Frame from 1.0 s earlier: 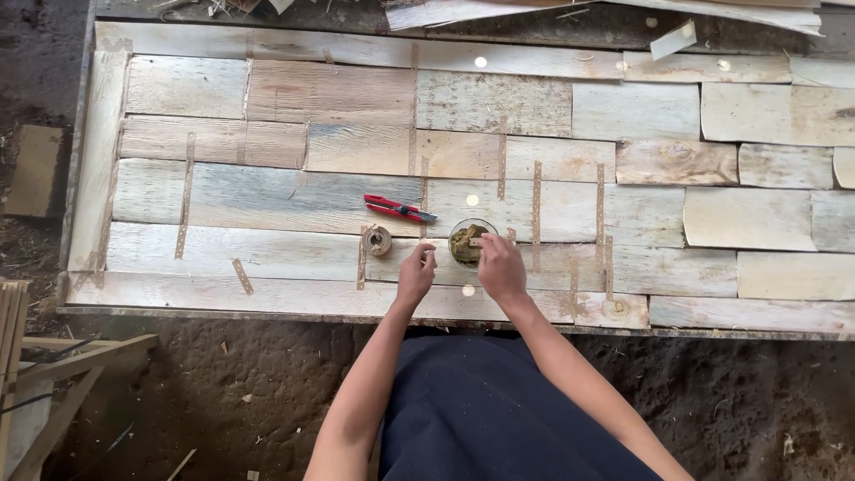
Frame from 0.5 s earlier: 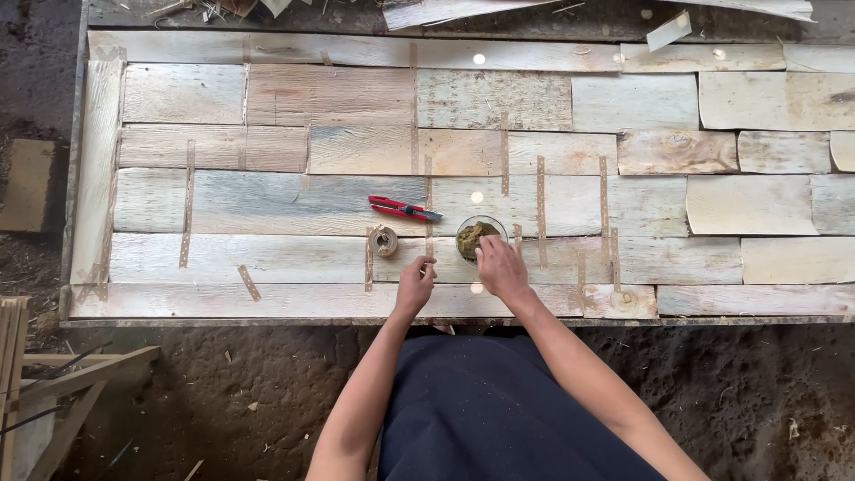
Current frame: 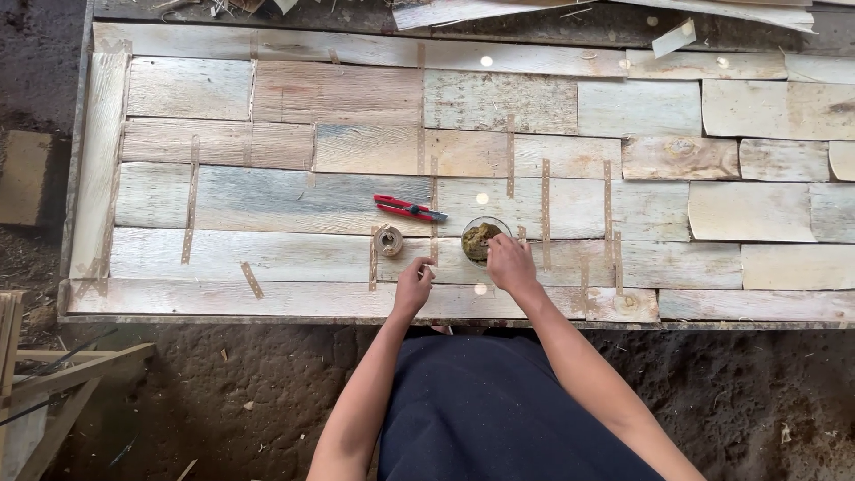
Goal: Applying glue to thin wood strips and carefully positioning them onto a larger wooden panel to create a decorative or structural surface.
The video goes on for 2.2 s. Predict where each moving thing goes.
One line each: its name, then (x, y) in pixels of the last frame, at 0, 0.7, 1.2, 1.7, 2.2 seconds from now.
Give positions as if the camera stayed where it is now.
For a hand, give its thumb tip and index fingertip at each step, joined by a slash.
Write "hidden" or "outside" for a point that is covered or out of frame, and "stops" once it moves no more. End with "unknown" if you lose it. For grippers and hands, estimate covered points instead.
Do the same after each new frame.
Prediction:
glass bowl with green-brown sponge: (485, 240) (486, 239) (488, 241) (465, 211) (465, 211)
short strip of brown paper tape: (486, 243) (494, 238) (498, 238) (512, 230) (502, 257)
left hand: (428, 269)/(434, 264) (474, 255)/(467, 268) (473, 256)/(472, 265) (470, 254)/(461, 258) (469, 299)/(469, 295)
right hand: (488, 251)/(486, 247) (503, 242)/(503, 233) (506, 239)/(509, 238) (517, 238)/(516, 237) (508, 259)/(506, 259)

